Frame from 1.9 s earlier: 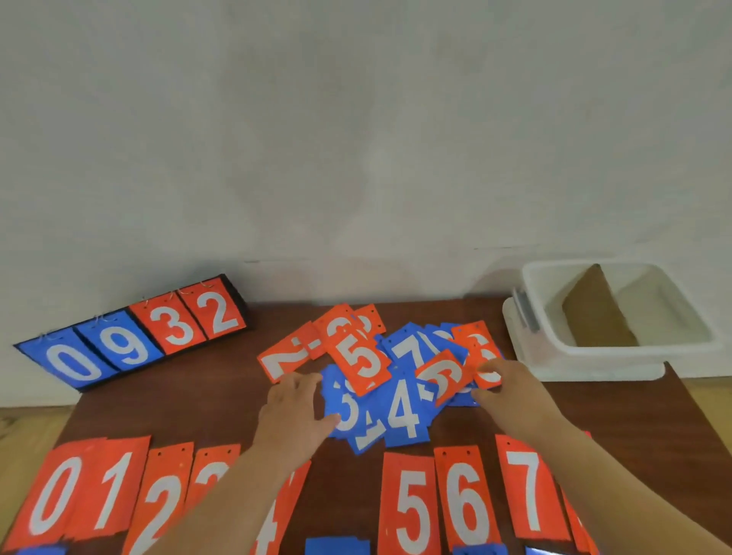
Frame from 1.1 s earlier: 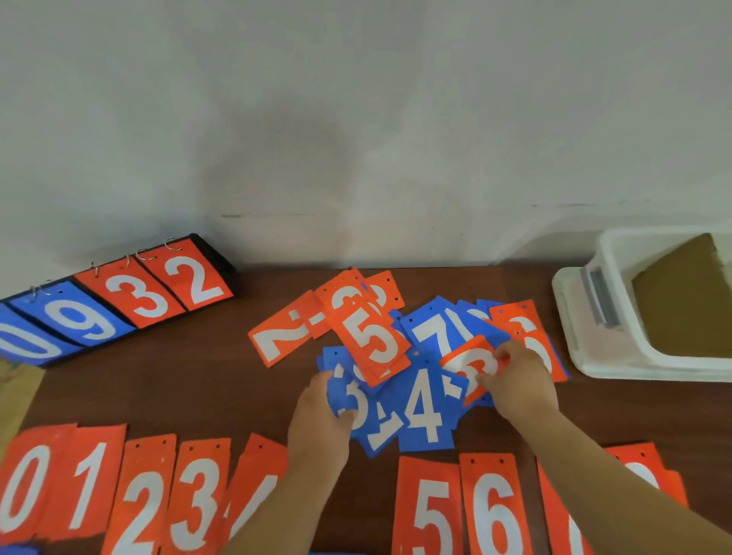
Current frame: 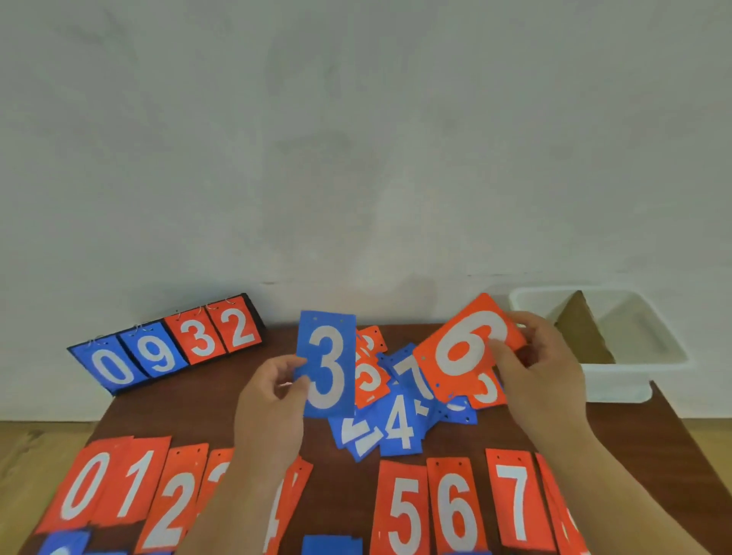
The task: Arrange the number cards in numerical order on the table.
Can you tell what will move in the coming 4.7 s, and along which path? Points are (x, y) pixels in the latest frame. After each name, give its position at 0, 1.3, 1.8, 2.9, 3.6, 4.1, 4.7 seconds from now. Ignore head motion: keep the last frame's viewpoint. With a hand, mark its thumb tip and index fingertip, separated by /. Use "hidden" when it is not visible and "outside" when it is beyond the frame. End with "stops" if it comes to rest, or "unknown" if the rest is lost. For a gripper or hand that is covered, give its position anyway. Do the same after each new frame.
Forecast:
blue number 3 card: (326, 364) (448, 452) (424, 463) (511, 540) outside outside outside
red number 9 card: (467, 346) outside (510, 516) (643, 501) (650, 492) stops
left hand: (304, 376)/(305, 361) (450, 519)/(441, 475) (404, 479)/(415, 457) outside/(540, 539) outside outside outside
right hand: (493, 340)/(504, 316) outside (527, 539)/(528, 524) (662, 525)/(657, 506) outside outside outside

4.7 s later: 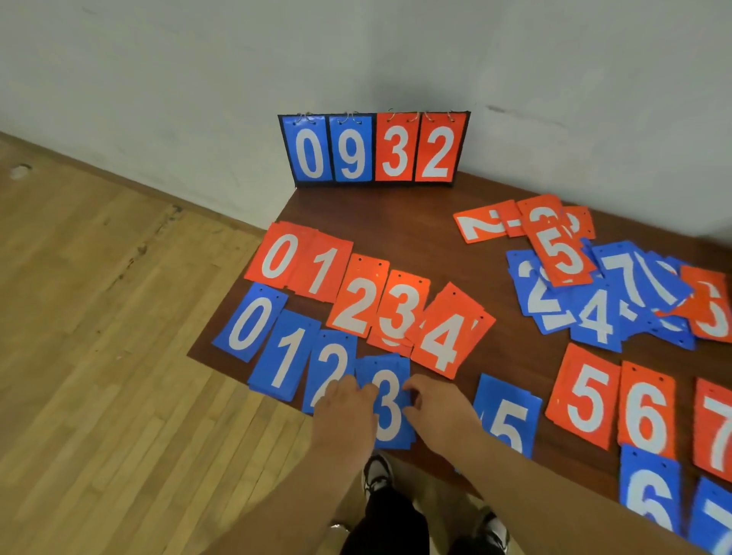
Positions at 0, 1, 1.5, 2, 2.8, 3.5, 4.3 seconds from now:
red number 2 card: (483, 223) (483, 223) (483, 223) (486, 223) (537, 228) outside (668, 459)
blue number 7 card: (623, 274) (623, 274) (623, 274) (615, 270) (708, 262) outside (727, 535)
left hand: (380, 403)/(375, 382) (570, 356)/(546, 315) (509, 253)/(492, 223) (486, 233)/(476, 203) (522, 240)/(543, 218) outside (650, 484)/(677, 461)
right hand: (406, 402)/(405, 386) (723, 396)/(725, 365) (656, 291)/(663, 278) (613, 282)/(637, 271) outside outside outside

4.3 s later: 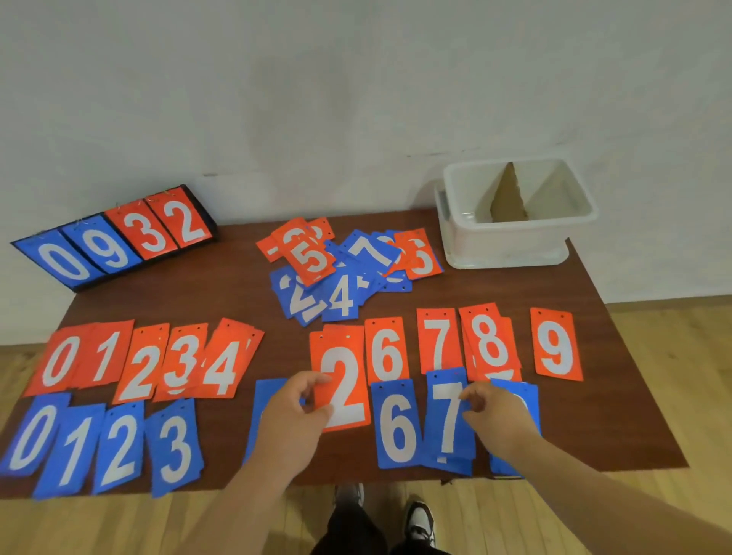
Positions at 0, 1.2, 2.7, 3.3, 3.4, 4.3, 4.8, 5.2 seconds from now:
red number 2 card: (341, 381) (142, 371) stops
red number 5 card: (309, 257) (309, 257) (309, 257) (309, 257) (309, 257) (305, 252) (291, 263) (297, 255)
blue number 7 card: (368, 252) (368, 252) (368, 252) (368, 252) (368, 252) (366, 246) (375, 237) (366, 221)
left hand: (330, 405)/(332, 380) (118, 396)/(113, 370) (226, 334)/(211, 293) (290, 311)/(266, 276) (295, 299)/(273, 269) (314, 255)/(288, 240) (287, 266)/(275, 254) (289, 264)/(285, 250)
right hand: (470, 411)/(464, 398) (156, 358)/(144, 348) (360, 332)/(375, 288) (386, 293)/(394, 267) (386, 286)/(392, 263) (381, 256)/(380, 245) (396, 243)/(391, 238) (390, 242)/(379, 226)

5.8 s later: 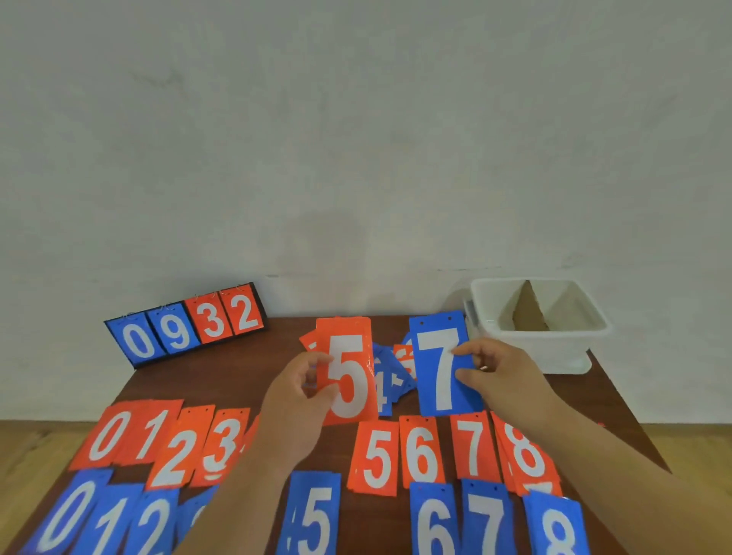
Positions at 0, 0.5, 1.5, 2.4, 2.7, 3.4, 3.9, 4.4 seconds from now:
red number 5 card: (345, 371) (247, 393) (349, 441) (379, 463) stops
blue number 7 card: (444, 364) (347, 389) (470, 466) (488, 540) (485, 510) stops
left hand: (338, 384)/(334, 358) (230, 405)/(225, 381) (329, 450)/(334, 427) (378, 475)/(376, 453) (378, 458)/(369, 438) (333, 410)/(317, 385) (331, 374)/(314, 357) (353, 341)/(324, 331)
right hand: (459, 367)/(455, 356) (362, 400)/(357, 381) (484, 483)/(488, 447) (496, 552)/(496, 514) (488, 504)/(490, 469) (450, 407)/(449, 377) (440, 366)/(446, 364) (427, 361)/(439, 346)

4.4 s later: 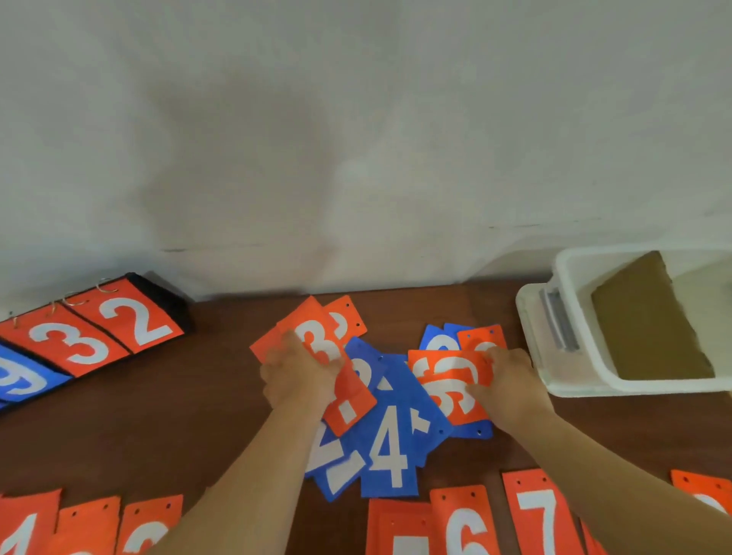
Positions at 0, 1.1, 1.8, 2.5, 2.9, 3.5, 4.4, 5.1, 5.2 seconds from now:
red number 3 card: (315, 338) (277, 385) outside outside outside (159, 550) (141, 542) stops
red number 9 card: (452, 383) (506, 372) outside outside outside outside outside (719, 547) (704, 545)
left hand: (342, 354)/(290, 332) (263, 401)/(257, 377) outside outside outside outside outside outside/(626, 504) (610, 553)/(578, 491)
right hand: (465, 384)/(479, 351) (535, 375)/(531, 356) outside outside outside outside/(212, 553) outside outside outside

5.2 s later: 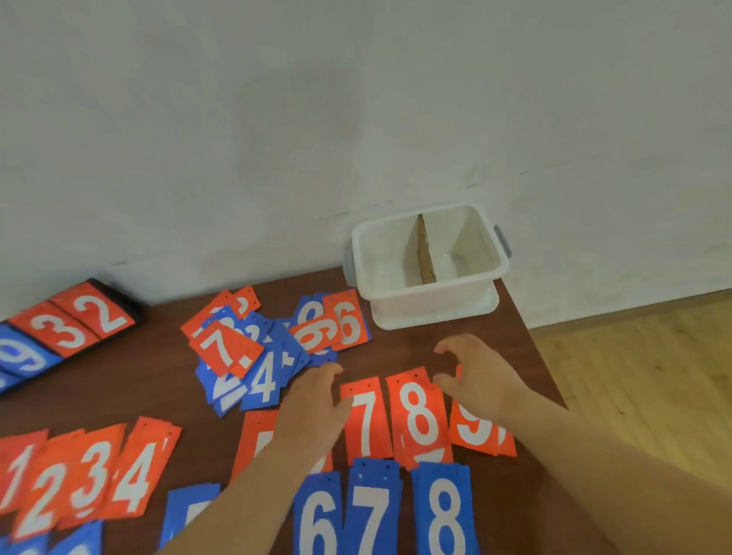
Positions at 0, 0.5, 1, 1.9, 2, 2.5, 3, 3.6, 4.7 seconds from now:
red number 7 card: (220, 346) (220, 346) (224, 342) (195, 328) (177, 324) (49, 481) outside outside (361, 410)
red number 9 card: (313, 334) (313, 334) (307, 336) (298, 298) (282, 284) (162, 408) (108, 482) (167, 409) (486, 422)
left hand: (351, 392)/(341, 362) (197, 407)/(173, 380) (219, 348)/(206, 322) (169, 317)/(170, 298) (152, 309)/(148, 288) outside outside outside (344, 389)/(360, 373)
right hand: (436, 374)/(435, 346) (319, 355)/(316, 334) (303, 335)/(303, 317) (302, 291)/(294, 292) (291, 283)/(282, 281) (194, 418)/(133, 421) (138, 486)/(80, 491) (171, 419)/(146, 398) (497, 429)/(491, 404)

